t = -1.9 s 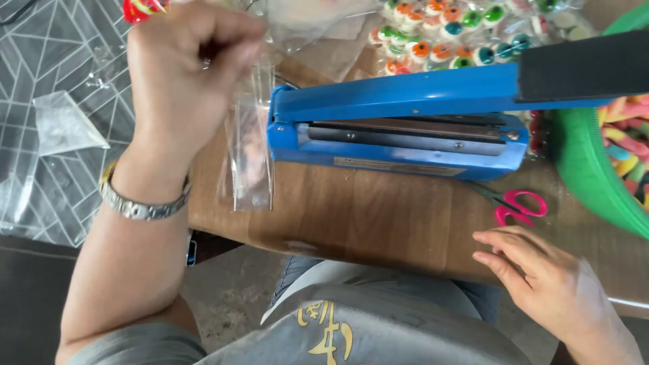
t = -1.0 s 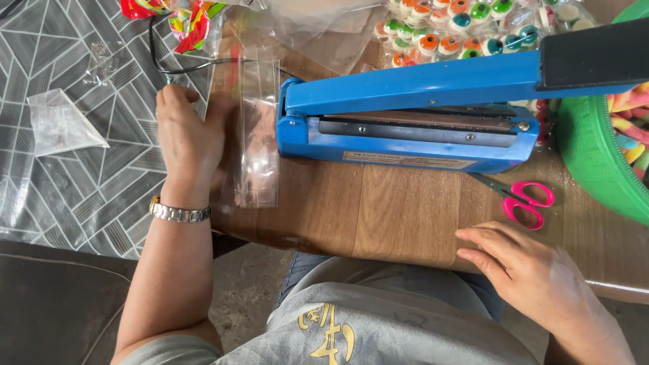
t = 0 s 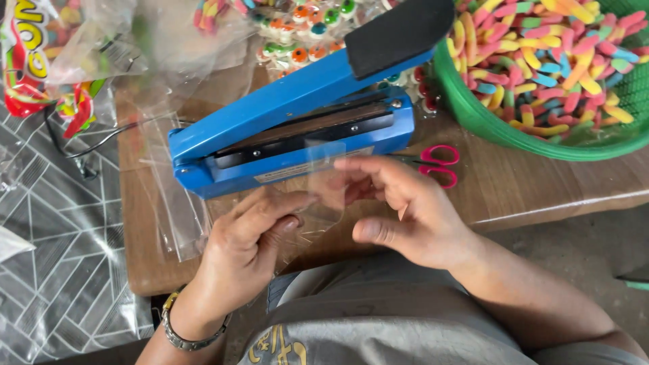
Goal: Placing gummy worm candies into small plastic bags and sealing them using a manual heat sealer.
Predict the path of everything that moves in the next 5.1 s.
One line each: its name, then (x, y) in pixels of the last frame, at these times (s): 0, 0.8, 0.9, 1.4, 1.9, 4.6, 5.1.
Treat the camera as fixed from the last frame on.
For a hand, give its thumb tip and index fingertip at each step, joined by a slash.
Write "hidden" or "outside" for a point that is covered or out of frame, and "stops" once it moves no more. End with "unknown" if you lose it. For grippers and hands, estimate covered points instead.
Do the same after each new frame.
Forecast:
clear plastic bag: (322, 193) (361, 225) (330, 208) (388, 197) (383, 198) (378, 193) (377, 194)
left hand: (288, 216)/(311, 200) (362, 234)/(360, 228) (343, 212)/(337, 205) (384, 216)/(368, 166) (395, 189)/(395, 190) (385, 175)/(384, 186) (385, 177)/(385, 186)
right hand: (358, 232)/(339, 164) (408, 246)/(382, 150) (343, 240)/(345, 218) (411, 184)/(417, 190) (400, 167)/(403, 168) unknown

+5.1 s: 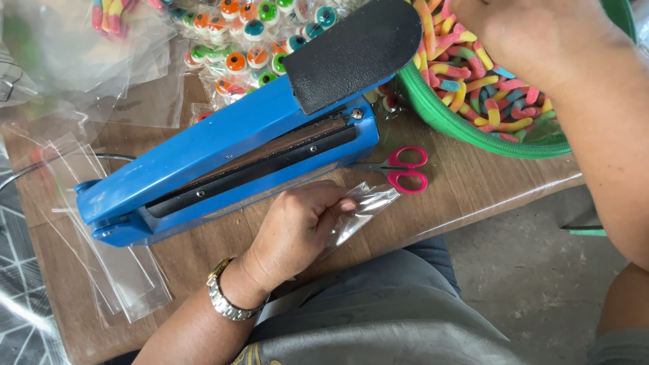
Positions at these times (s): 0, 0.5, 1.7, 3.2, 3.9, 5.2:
clear plastic bag: (347, 221) (335, 237) (343, 228) (333, 232) (335, 235) (363, 205)
small bunch of gummy worms: hidden (525, 22) (388, 194) (362, 202) (366, 204) (370, 201)
left hand: (353, 202)/(355, 210) (348, 201)/(354, 223) (354, 202)/(342, 225) (355, 204)/(336, 203) (354, 209)/(340, 205) (367, 228)/(355, 224)

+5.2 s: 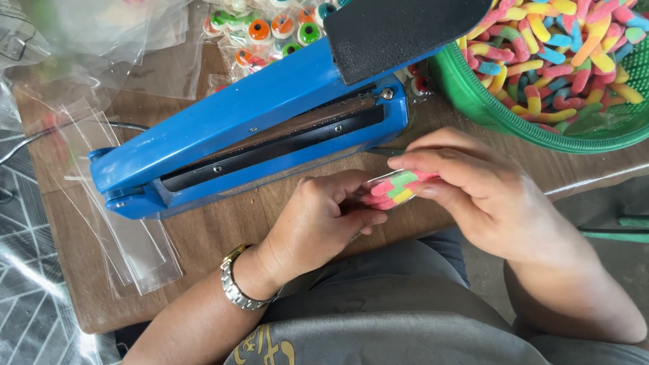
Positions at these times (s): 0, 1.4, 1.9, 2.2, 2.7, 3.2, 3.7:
clear plastic bag: (385, 193) (366, 196) (504, 182) (437, 170) (402, 161) (417, 172) (401, 182)
small bunch of gummy worms: (393, 189) (373, 193) (425, 182) (389, 188) (385, 203) (386, 221) (389, 237)
left hand: (386, 217)/(374, 212) (392, 213)/(390, 170) (378, 205)/(384, 177) (392, 217)/(394, 174) (396, 214)/(393, 200) (384, 235)/(380, 228) (390, 256)/(365, 194)
right hand: (418, 185)/(396, 159) (383, 197)/(376, 192) (529, 238)/(520, 225) (614, 187)/(616, 182) (382, 217)/(396, 205) (387, 231)/(390, 216) (386, 213)/(389, 204)

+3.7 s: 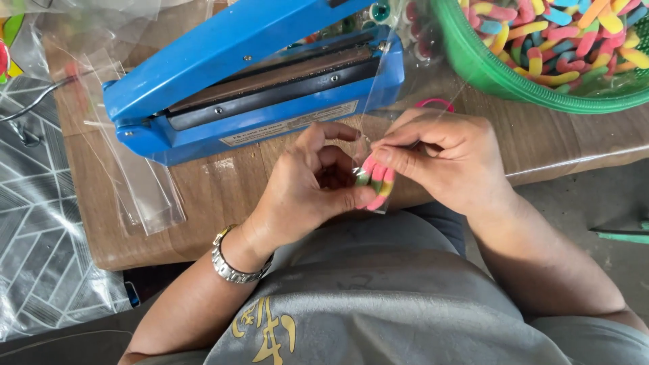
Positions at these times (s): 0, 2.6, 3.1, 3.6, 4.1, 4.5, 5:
clear plastic bag: (390, 127) (295, 96) stops
small bunch of gummy worms: (376, 180) (303, 119) stops
blue heat sealer with black-handled lever: (259, 28) (275, 78) (271, 77) (270, 77) (271, 77) (271, 79) (280, 72)
left hand: (376, 199)/(357, 142) (321, 137)/(325, 135) (313, 131)/(327, 143) (318, 135)/(326, 142) stops
right hand: (374, 155)/(377, 148) outside outside/(346, 9) outside/(345, 10) outside/(347, 11) outside/(350, 11) outside/(359, 1)

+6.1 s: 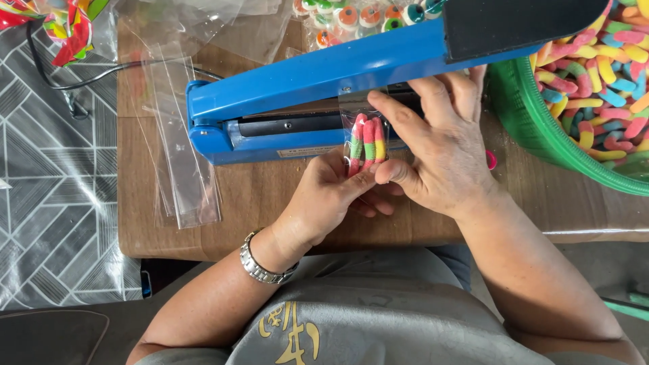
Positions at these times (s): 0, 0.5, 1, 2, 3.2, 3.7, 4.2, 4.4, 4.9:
small bunch of gummy worms: (366, 143) (365, 143) (368, 145) (367, 144) (365, 154) stops
blue heat sealer with black-handled lever: (360, 67) (360, 67) (360, 67) (360, 67) hidden hidden (337, 96) stops
left hand: (380, 166)/(386, 175) (379, 172)/(380, 173) (381, 169)/(388, 169) (379, 167)/(376, 169) (383, 172)/(381, 180) (377, 181)/(373, 183) stops
right hand: (382, 179)/(370, 97) (360, 176)/(340, 97) (383, 167)/(396, 94) (384, 96)/(385, 99) unknown

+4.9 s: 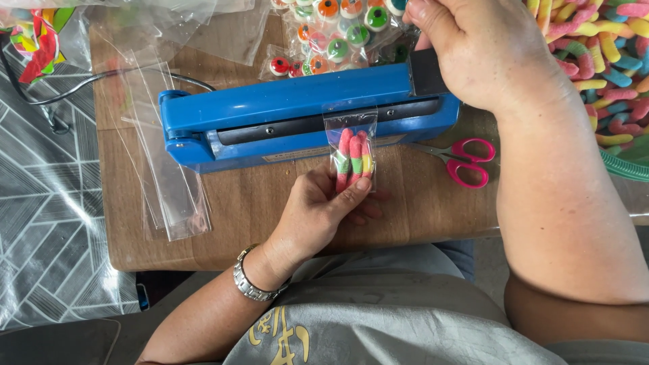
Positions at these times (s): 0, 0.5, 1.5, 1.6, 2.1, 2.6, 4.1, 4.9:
clear plastic bag: (351, 124) (349, 125) (349, 119) (349, 120) (348, 123) (337, 139) (350, 121) (364, 130)
small bunch of gummy worms: (353, 157) (352, 159) (355, 156) (355, 156) (354, 156) (348, 158) (356, 158) (363, 179)
blue heat sealer with black-handled lever: (322, 95) (321, 94) (335, 70) stops
left hand: (367, 181)/(367, 183) (369, 182)/(368, 195) (366, 180)/(366, 171) (366, 179)/(365, 173) (368, 184)/(365, 169) (357, 187)/(358, 178) (366, 181)/(368, 170) (373, 206)/(374, 185)

